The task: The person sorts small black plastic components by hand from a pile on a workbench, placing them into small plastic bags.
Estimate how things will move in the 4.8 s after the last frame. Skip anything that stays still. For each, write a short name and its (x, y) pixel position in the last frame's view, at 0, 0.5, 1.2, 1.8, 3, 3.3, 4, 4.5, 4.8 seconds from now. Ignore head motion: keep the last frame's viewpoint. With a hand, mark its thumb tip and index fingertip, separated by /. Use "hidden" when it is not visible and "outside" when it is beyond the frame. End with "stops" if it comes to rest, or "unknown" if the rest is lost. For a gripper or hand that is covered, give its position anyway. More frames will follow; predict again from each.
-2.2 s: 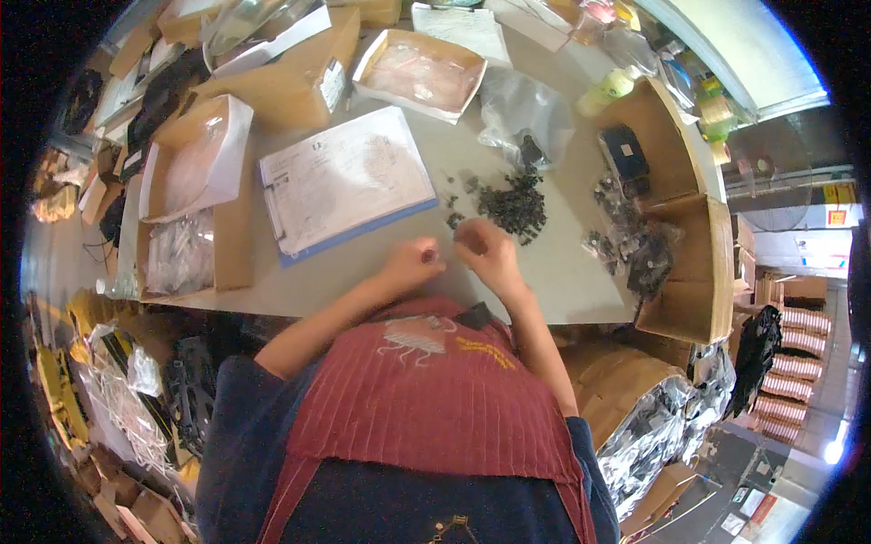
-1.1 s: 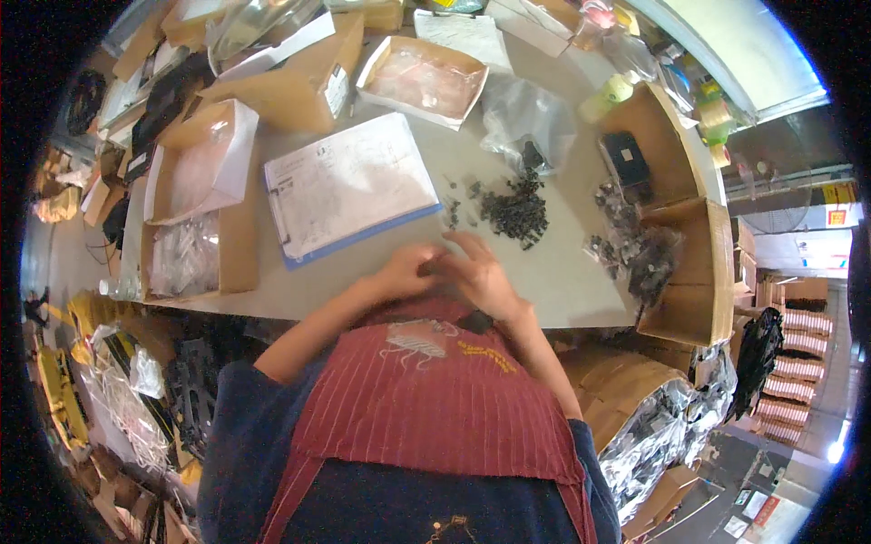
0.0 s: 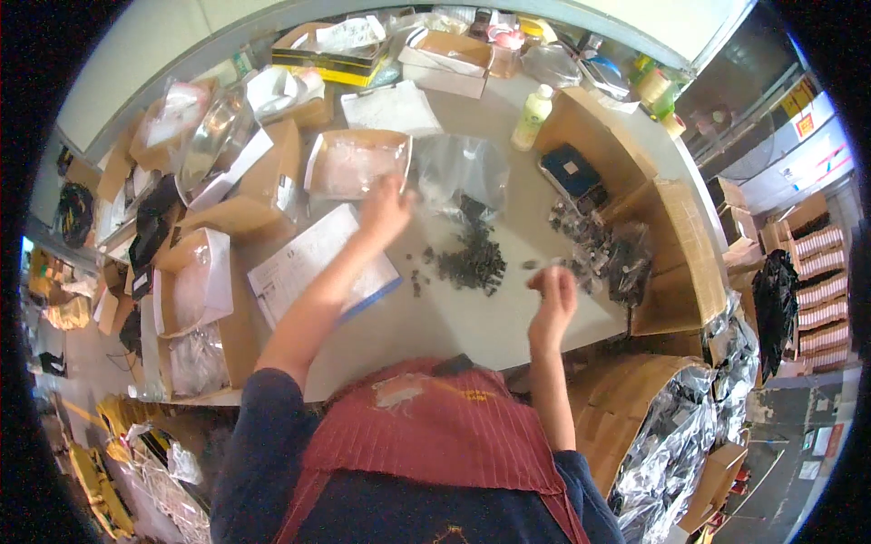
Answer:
small clear plastic bag: hidden (355, 180) (422, 328) (428, 325) (446, 333) (440, 328) (446, 328) stops
left hand: (410, 195)/(401, 187) (346, 176)/(346, 173) (424, 318)/(425, 309) (437, 323)/(431, 323) (456, 334)/(449, 317) (457, 334)/(439, 325) stops
right hand: (545, 273)/(539, 274) (506, 283)/(510, 268) (465, 308)/(466, 300) (496, 310)/(490, 299) (477, 339)/(452, 325) (476, 327)/(466, 309) (461, 320)/(455, 314) (471, 299)/(483, 288) (476, 303)/(485, 292)

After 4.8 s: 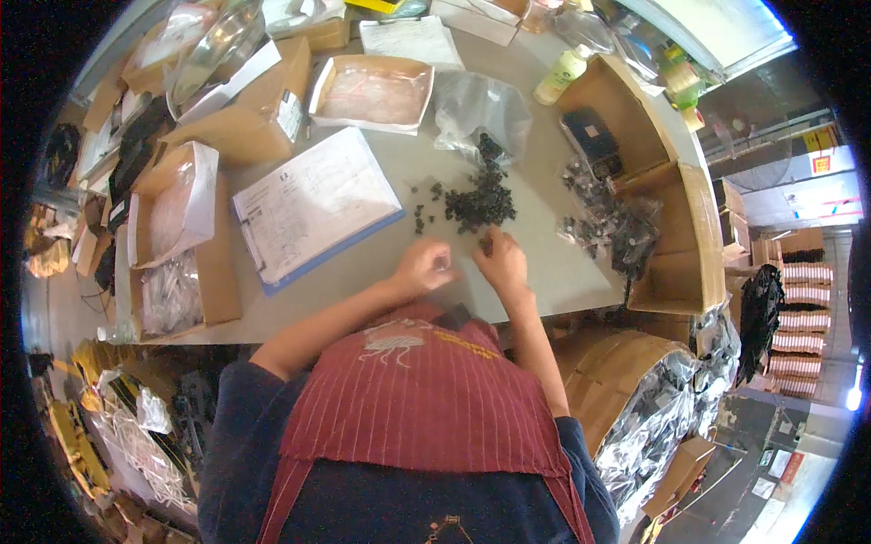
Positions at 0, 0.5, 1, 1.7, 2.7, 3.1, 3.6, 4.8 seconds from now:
left hand: (459, 277)/(443, 267) (459, 277)/(445, 266) (458, 277)/(443, 266) (454, 275)/(442, 265) (454, 278)/(452, 263) (439, 257)/(439, 248) (435, 257)/(434, 250) (459, 195)/(462, 190)
right hand: (477, 249)/(488, 239) (476, 267)/(481, 255) (478, 247)/(484, 237) (470, 247)/(473, 240) (458, 263)/(455, 248) (461, 265)/(460, 256) (449, 262)/(453, 256) (489, 209)/(477, 203)

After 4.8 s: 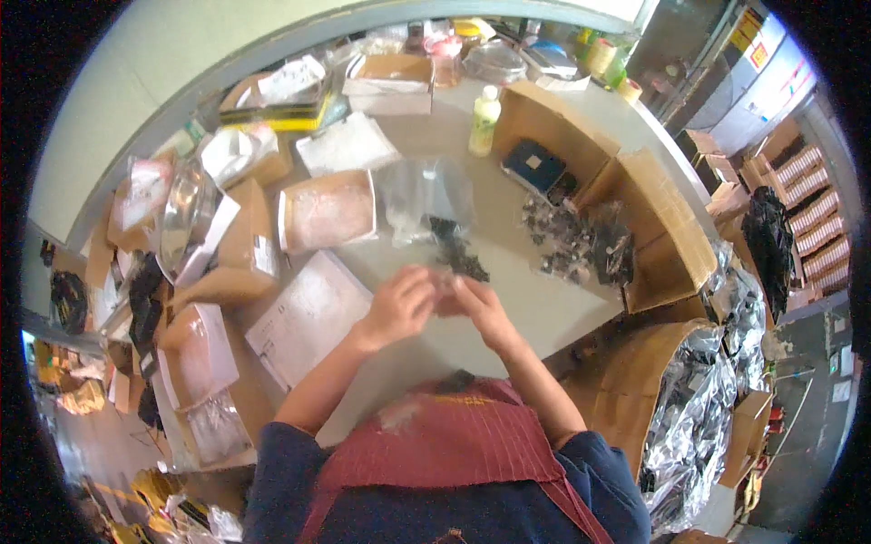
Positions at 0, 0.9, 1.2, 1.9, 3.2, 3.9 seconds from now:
small clear plastic bag: (444, 286) (448, 356) (449, 348) (430, 334) (451, 341) (446, 337)
left hand: (425, 286)/(425, 281) (448, 336)/(446, 336) (457, 337)/(443, 339) (436, 338)/(425, 329) (466, 347)/(454, 339) (468, 348)/(453, 341)
right hand: (455, 288)/(445, 284) (460, 357)/(455, 334) (461, 350)/(458, 329) (463, 344)/(436, 330) (492, 325)/(490, 312) (489, 318)/(490, 301)

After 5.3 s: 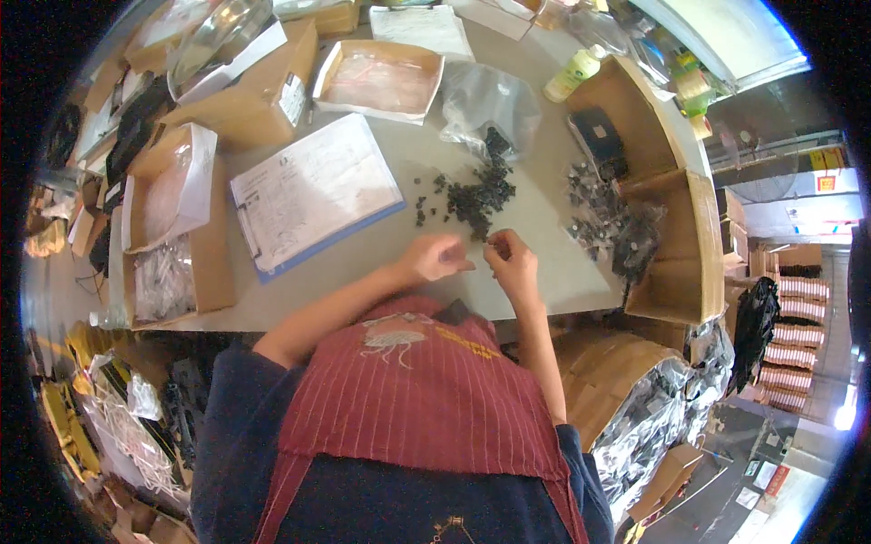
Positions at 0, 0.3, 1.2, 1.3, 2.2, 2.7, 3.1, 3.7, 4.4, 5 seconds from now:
small clear plastic bag: hidden hidden hidden hidden hidden hidden (417, 110) (419, 254) (421, 256) (430, 262)
left hand: (469, 270)/(457, 258) (470, 267)/(457, 255) (466, 264)/(467, 249) (460, 265)/(463, 250) (447, 245)/(447, 242) (395, 94)/(391, 83) (408, 105)/(416, 103) (424, 243)/(426, 238) (436, 256)/(427, 254) (448, 268)/(435, 260)
right hand: (486, 250)/(492, 242) (483, 247)/(489, 236) (471, 255)/(464, 241) (471, 256)/(463, 243) (465, 255)/(468, 252) (566, 234)/(559, 233) (503, 228)/(497, 223) (475, 243)/(474, 232) (488, 257)/(487, 238) (488, 251)/(485, 231)

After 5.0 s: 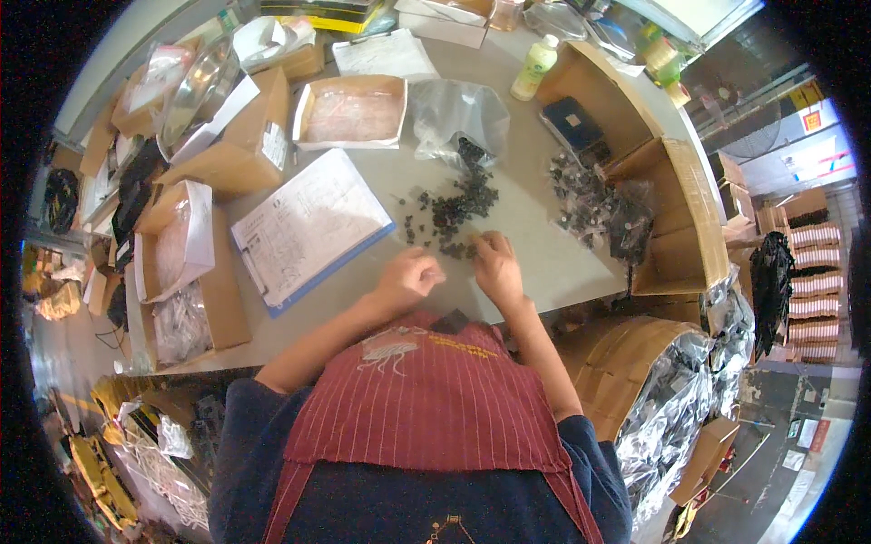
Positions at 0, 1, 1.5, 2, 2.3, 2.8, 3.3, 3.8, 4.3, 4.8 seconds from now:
small clear plastic bag: (427, 277) (447, 268) (443, 271) (439, 286) (438, 282) stops
left hand: (445, 280)/(431, 274) (448, 280)/(447, 265) (451, 283)/(453, 265) (448, 294)/(452, 277) (453, 287)/(437, 280) (453, 286)/(442, 279) (454, 284)/(438, 280) (455, 284)/(447, 279) (454, 285)/(433, 282) (449, 285)/(439, 280)
right hand: (482, 258)/(475, 240) (464, 268)/(462, 258) (463, 280)/(450, 267) (460, 286)/(448, 278) (471, 267)/(463, 254) (454, 273)/(445, 263) (462, 259)/(464, 242) (463, 266)/(461, 255) (468, 254)/(461, 237) (462, 257)/(461, 245)

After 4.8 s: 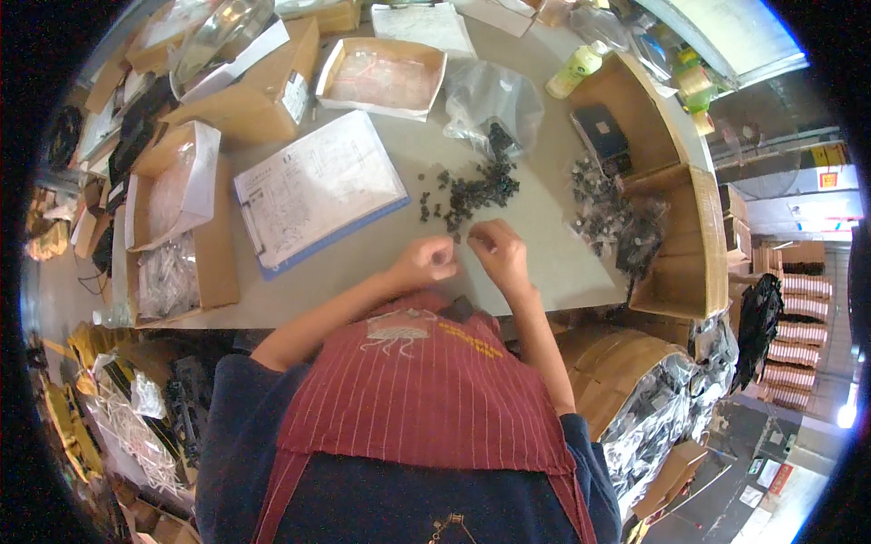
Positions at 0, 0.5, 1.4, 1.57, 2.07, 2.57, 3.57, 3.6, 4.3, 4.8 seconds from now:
small clear plastic bag: (442, 258) (444, 262) (451, 275) (460, 290) hidden hidden hidden hidden hidden hidden
small clear plastic bag: hidden hidden hidden hidden hidden hidden (439, 219) (437, 225) (438, 265) (445, 247)
left hand: (456, 270)/(446, 263) (449, 273)/(458, 252) (449, 264)/(448, 258) (451, 272)/(448, 265) (437, 261)/(431, 267) (412, 88)/(404, 75) (440, 233)/(445, 193) (440, 238)/(444, 198) (442, 242)/(434, 244) (451, 259)/(436, 245)
right hand: (474, 243)/(474, 231) (463, 262)/(448, 253) (462, 271)/(462, 269) (471, 283)/(475, 284) (538, 252)/(532, 255) (530, 244)/(533, 246) (461, 234)/(466, 208) (458, 238)/(461, 212) (444, 269)/(445, 248) (478, 267)/(461, 235)

